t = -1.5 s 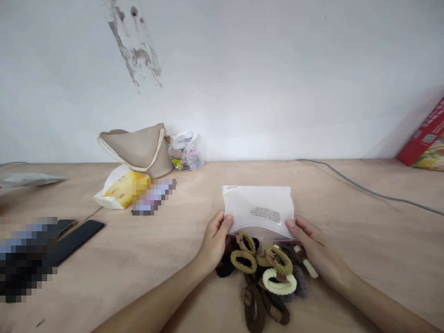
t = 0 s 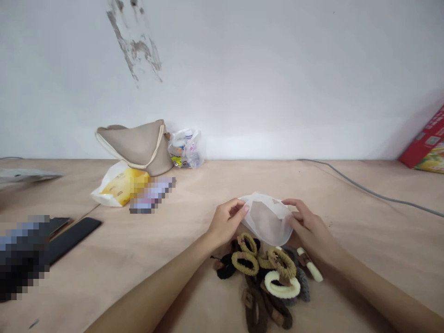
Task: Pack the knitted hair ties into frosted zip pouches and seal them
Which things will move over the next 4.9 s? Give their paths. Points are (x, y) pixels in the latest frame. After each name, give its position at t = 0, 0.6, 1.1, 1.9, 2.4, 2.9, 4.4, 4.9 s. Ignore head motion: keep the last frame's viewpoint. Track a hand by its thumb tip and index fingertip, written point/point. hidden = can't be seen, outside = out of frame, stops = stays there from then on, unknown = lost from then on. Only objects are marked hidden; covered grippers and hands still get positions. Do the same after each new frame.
cream knitted hair tie: (309, 265) (309, 265) hidden hidden hidden hidden (309, 265) (287, 228)
tan knitted hair tie: (282, 262) (282, 262) (275, 253) (264, 208) (264, 208) (264, 208) hidden hidden
tan knitted hair tie: (245, 264) (245, 264) (245, 264) (242, 272) (263, 208) hidden hidden hidden
tan knitted hair tie: (247, 244) (247, 244) (247, 244) (247, 244) (247, 244) (244, 245) (272, 218) hidden
tan knitted hair tie: (266, 263) (266, 263) (266, 263) (264, 264) (262, 264) (259, 218) (259, 218) hidden
left hand: (250, 208)/(251, 213) (239, 211)/(238, 220) (242, 213)/(240, 220) stops
right hand: (288, 216)/(281, 205) (305, 234)/(306, 218) (294, 262)/(282, 258) (259, 262)/(247, 268) (277, 276)/(268, 284) (266, 254)/(256, 262) (318, 280)/(308, 268) (319, 264)/(304, 255)

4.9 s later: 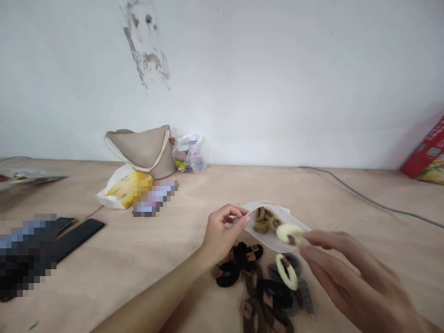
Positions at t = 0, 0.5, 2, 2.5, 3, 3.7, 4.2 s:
cream knitted hair tie: (290, 235) (253, 218) (253, 218) (253, 218) (253, 218) (253, 218) hidden
cream knitted hair tie: (287, 271) (285, 264) (272, 232) (272, 232) (272, 232) (272, 232) hidden
black knitted hair tie: (275, 295) (275, 295) (275, 295) hidden hidden (272, 227) (272, 227)
gray knitted hair tie: (304, 295) hidden hidden (318, 281) stops
right hand: (322, 274)/(307, 263) (305, 291)/(287, 285) unknown

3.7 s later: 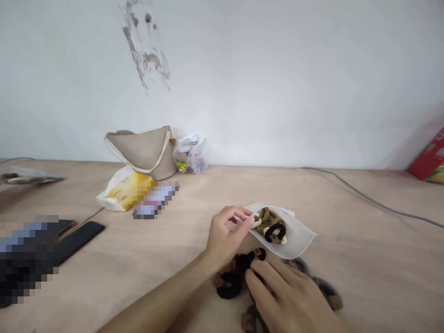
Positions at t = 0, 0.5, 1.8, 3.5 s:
frosted zip pouch: (280, 230) (281, 230) (274, 222) (277, 232)
black knitted hair tie: (255, 256) (255, 256) (267, 231) hidden
right hand: (260, 285)/(250, 279) (224, 292)/(228, 302) (294, 261)/(270, 246) (319, 285)/(291, 272)

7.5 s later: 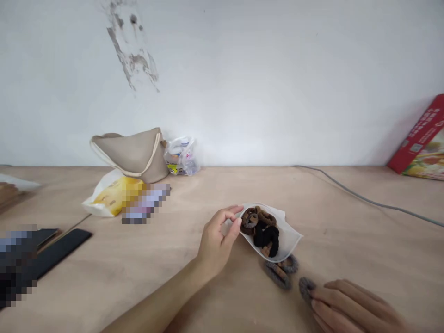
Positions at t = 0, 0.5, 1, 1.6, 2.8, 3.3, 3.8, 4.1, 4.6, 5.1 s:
frosted zip pouch: (271, 232) (267, 230) (269, 233) (266, 232) (265, 256) (286, 248) (247, 226) (259, 267) (264, 256) (262, 259)
gray knitted hair tie: (277, 275) (275, 269) (271, 314) (257, 213) hidden hidden hidden hidden hidden hidden
left hand: (238, 220)/(237, 227) (238, 218)/(237, 226) (237, 219)/(237, 227) (236, 218)/(235, 226) (215, 235)/(212, 245) (216, 242)/(219, 245) (192, 238)/(194, 241) (215, 266)/(224, 251) (264, 265)/(259, 229) (264, 275)/(250, 229)

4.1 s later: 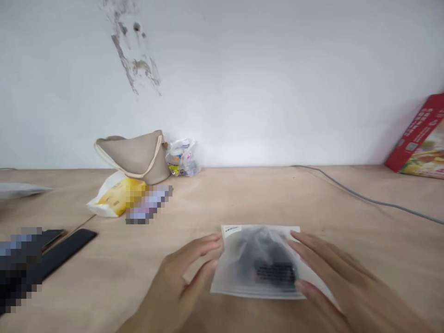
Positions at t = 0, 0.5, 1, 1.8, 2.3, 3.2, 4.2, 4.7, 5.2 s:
frosted zip pouch: (260, 262) (266, 253) (264, 256) (265, 251) (268, 256) (266, 253) (274, 262) (277, 249) (291, 269)
left hand: (218, 261)/(227, 247) (265, 262)/(260, 228) (266, 272)/(252, 227) (275, 260)/(261, 216) (280, 276)/(261, 226) (325, 302)/(320, 301) (242, 268)/(238, 240) (233, 268)/(227, 225) (225, 264)/(230, 263)
right hand: (303, 278)/(286, 249) (262, 274)/(261, 231) (263, 282)/(274, 229) (261, 273)/(263, 223) (268, 283)/(280, 230) unknown

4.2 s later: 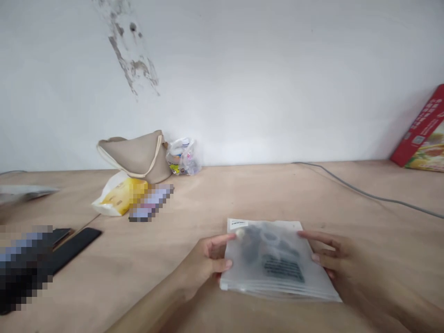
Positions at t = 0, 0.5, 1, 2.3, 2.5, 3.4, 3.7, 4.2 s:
frosted zip pouch: (272, 259) (274, 246) (287, 266) (255, 189) (264, 195) (262, 213) (264, 213) (256, 216)
left hand: (239, 265)/(236, 238) (230, 265)/(225, 223) (222, 261)/(227, 260) (231, 201)/(236, 199) (235, 207)/(241, 205) (241, 230)/(235, 222) (246, 234)/(250, 232) (233, 220)/(245, 220)
right hand: (310, 252)/(298, 237) (309, 257)/(302, 262) (315, 266)/(302, 263) (266, 207)/(257, 200) (272, 218)/(260, 216) (289, 230)/(290, 218) (296, 225)/(292, 210) (282, 224)/(278, 211)

